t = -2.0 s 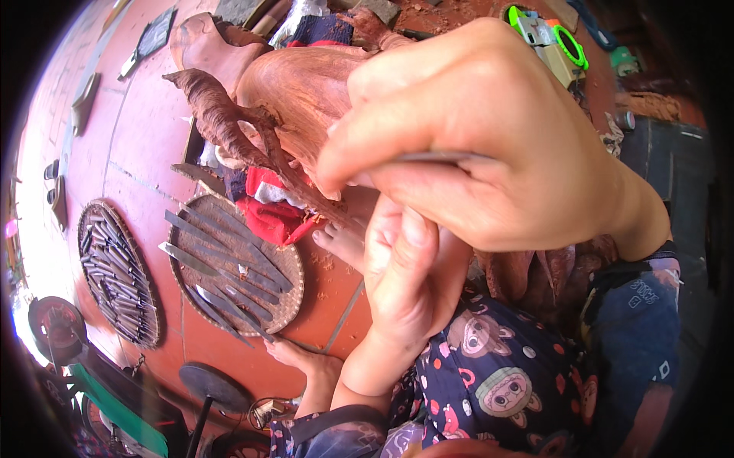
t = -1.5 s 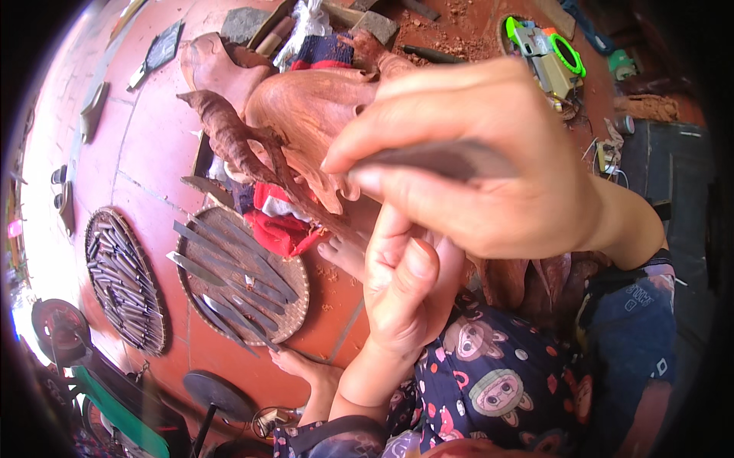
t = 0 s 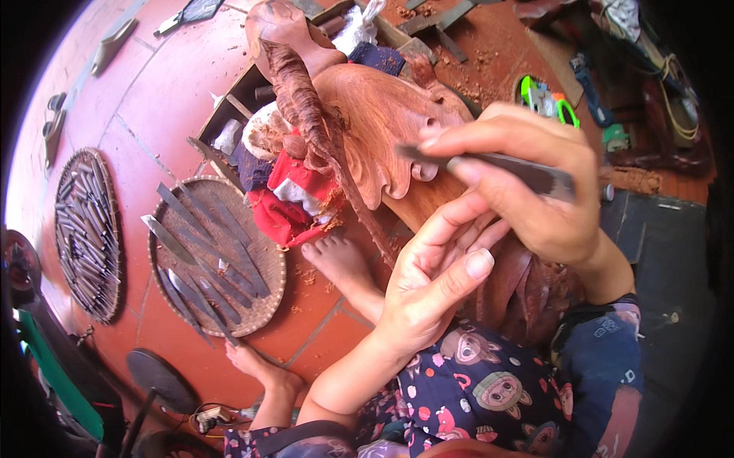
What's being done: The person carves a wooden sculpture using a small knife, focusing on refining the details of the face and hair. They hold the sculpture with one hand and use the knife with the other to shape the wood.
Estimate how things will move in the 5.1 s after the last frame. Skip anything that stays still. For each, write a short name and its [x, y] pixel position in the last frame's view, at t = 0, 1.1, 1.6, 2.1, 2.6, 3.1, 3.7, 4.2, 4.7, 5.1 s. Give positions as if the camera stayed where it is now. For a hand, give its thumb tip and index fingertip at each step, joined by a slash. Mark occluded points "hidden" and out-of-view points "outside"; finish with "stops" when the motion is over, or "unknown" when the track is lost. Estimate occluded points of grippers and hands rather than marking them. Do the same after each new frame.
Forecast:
short flat steel carving blade: [493, 168] [374, 304] [252, 239] [254, 230] stops
long narrow steel chisel blade: [206, 213] [206, 213] [206, 213] [206, 213] [169, 206] [516, 212] [526, 185] [536, 197] [532, 196] [542, 183]
left hand: [476, 267]/[482, 182] [416, 321]/[417, 259] [261, 220]/[255, 226] [244, 249]/[241, 254] [194, 220]/[192, 222] [504, 310]/[509, 266] [450, 211]/[470, 156] [451, 216]/[482, 159] [459, 220]/[490, 162] [458, 215]/[484, 158]
right hand: [472, 175]/[438, 151] [431, 308]/[392, 292] [434, 258]/[403, 246] [438, 243]/[411, 236] [463, 175]/[431, 144] [429, 209]/[435, 162] [429, 167]/[415, 152] [438, 179]/[427, 172] [446, 182]/[431, 174] [443, 173]/[427, 165]

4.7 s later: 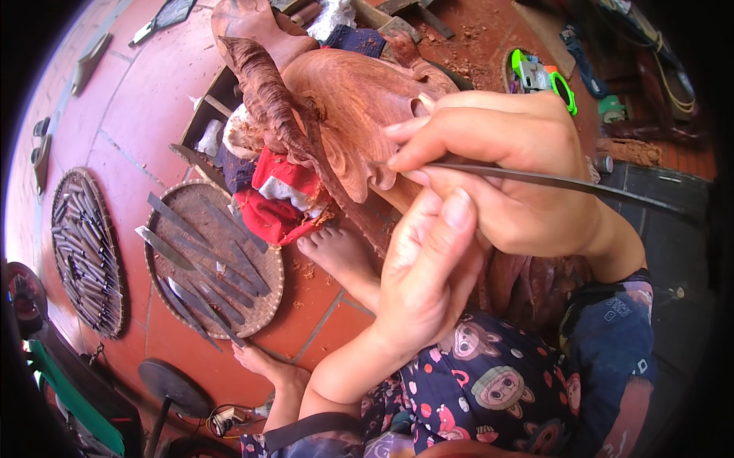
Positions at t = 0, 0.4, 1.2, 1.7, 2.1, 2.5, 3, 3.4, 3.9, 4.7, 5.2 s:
long narrow steel chisel blade: [533, 179] [545, 163] [461, 29] [414, 37] [412, 34] [409, 20] [388, 14] [380, 21] [361, 13] [401, 2] [334, 34]
left hand: [454, 213]/[486, 144] [452, 208]/[479, 140] [522, 273]/[532, 238] [545, 189]/[512, 75] [535, 171]/[477, 46] [544, 163]/[478, 41] [548, 149]/[476, 19] [559, 150]/outside [555, 145]/outside [561, 146]/outside [564, 143]/outside
right hand: [438, 168]/[421, 161] [435, 159]/[416, 152] [436, 83]/[404, 89] [390, 89]/[375, 73] [390, 86]/[374, 73] [410, 74]/[375, 59] [371, 75]/[356, 61] [355, 89]/[349, 66] [342, 96]/[342, 74] [365, 81]/[359, 62] [337, 89]/[333, 69]

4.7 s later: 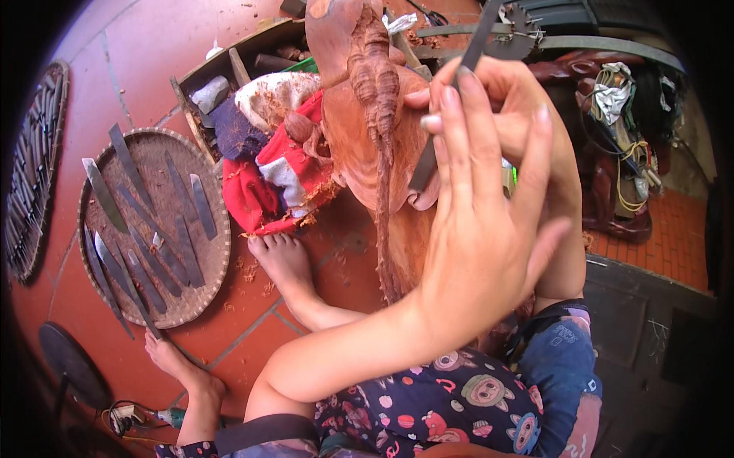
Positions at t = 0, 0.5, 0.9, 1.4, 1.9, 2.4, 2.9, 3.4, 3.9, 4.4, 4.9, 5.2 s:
long narrow steel chisel blade: [464, 71] [418, 68] [443, 46] [447, 57] [462, 91] [442, 86] [432, 71] [422, 63] [464, 66] [433, 89] [423, 84] [446, 76]
left hand: [534, 211]/[519, 92] [540, 209]/[514, 82] [543, 200]/[520, 73] [537, 205]/[524, 87] [530, 262]/[552, 161] [513, 242]/[531, 147] [525, 236]/[535, 133] [516, 211]/[519, 107] [523, 220]/[540, 125] [510, 258]/[531, 179] [509, 260]/[528, 175] [505, 281]/[525, 204]
right hand: [413, 118]/[405, 99] [407, 115]/[397, 96] [405, 102]/[406, 84] [415, 99]/[412, 80] [437, 120]/[436, 97] [410, 141]/[411, 113] [389, 135]/[387, 109] [401, 122]/[383, 98] [409, 109]/[403, 89] [420, 141]/[414, 121] [409, 129]/[405, 103] [434, 98]/[439, 76]

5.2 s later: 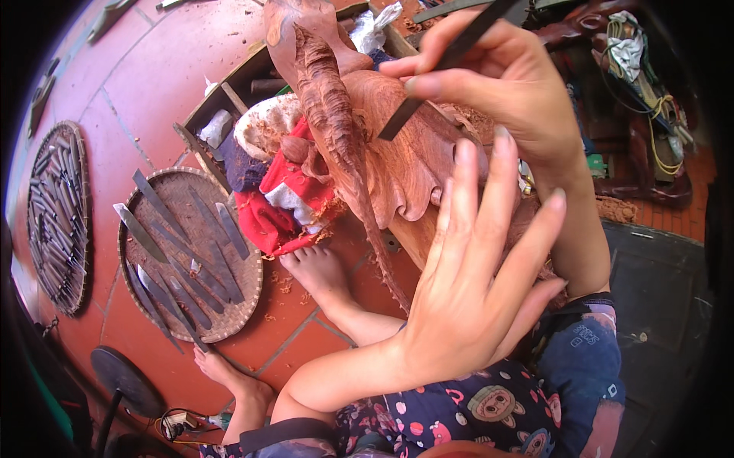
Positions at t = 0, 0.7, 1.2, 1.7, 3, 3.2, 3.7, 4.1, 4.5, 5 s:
long narrow steel chisel blade: [450, 57] [318, 318] [122, 278] [167, 202] stops
wide pointed steel carving knife: [158, 293] [158, 293] [158, 293] [158, 293] [566, 272] [485, 159] [387, 123] [368, 109] [342, 101] [359, 96]
left hand: [536, 286]/[551, 199] [342, 303]/[339, 309] [160, 282]/[166, 284] [191, 224]/[185, 235] [450, 313]/[459, 286] [517, 338]/[527, 278] [522, 309]/[436, 186] [504, 280]/[418, 179] [508, 259]/[413, 167] [502, 272]/[410, 172]
right hand: [429, 87]/[427, 61] [457, 231]/[434, 189] [438, 182]/[411, 124] [445, 158]/[419, 118] [516, 366]/[414, 230] [512, 167]/[482, 127] [462, 139]/[436, 98] [424, 158]/[413, 138] [413, 137]/[404, 123] [412, 146]/[401, 123]

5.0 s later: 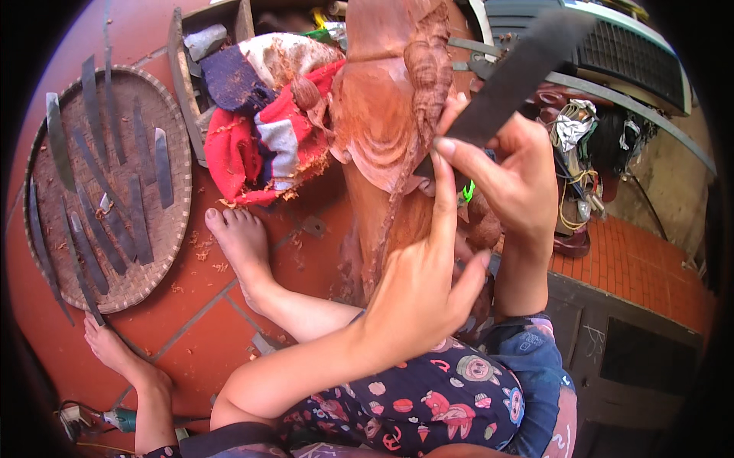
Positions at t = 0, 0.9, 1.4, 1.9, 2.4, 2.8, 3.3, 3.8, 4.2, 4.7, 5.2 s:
wide pointed steel carving knife: [506, 92] [516, 81] [528, 105] [543, 116] [552, 120] [590, 157] [550, 116] [564, 104] [563, 105] [567, 124] [561, 103]
left hand: [474, 255]/[423, 155] [467, 245]/[423, 147] [475, 263]/[426, 162] [466, 246]/[432, 149] [462, 226]/[435, 131] [472, 294]/[499, 209] [511, 269]/[515, 147] [508, 252]/[481, 125] [506, 239]/[484, 115] [509, 251]/[506, 136] [514, 229]/[512, 110]
right hand: [443, 135]/[441, 114] [447, 126]/[445, 111] [444, 142]/[439, 126] [451, 139]/[449, 122] [455, 133]/[451, 118] [488, 158]/[491, 145] [441, 132]/[436, 121] [445, 129]/[440, 120] [447, 112]/[436, 107] [454, 132]/[444, 118] [451, 111]/[439, 96]

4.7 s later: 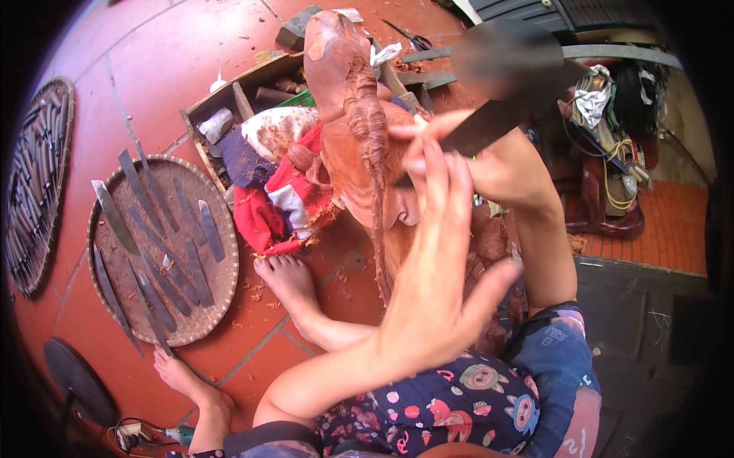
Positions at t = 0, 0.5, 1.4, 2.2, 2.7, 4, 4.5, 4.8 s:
wide pointed steel carving knife: [487, 124] [484, 100] [543, 157] [533, 221] hidden [584, 189] [473, 283] [266, 303]
left hand: [503, 262]/[457, 153] [506, 238]/[456, 125] [460, 348]/[469, 315] [428, 320]/[415, 303] [397, 307]/[389, 296] [391, 196]/[366, 195] [374, 358]/[365, 286] [313, 338]/[339, 295]
right hand: [420, 162]/[411, 150] [415, 142]/[405, 129] [566, 157]/[497, 127] [544, 229]/[483, 223] [617, 146]/[569, 131] [566, 196]/[527, 180] [436, 358]/[429, 348] [368, 371]/[384, 352]

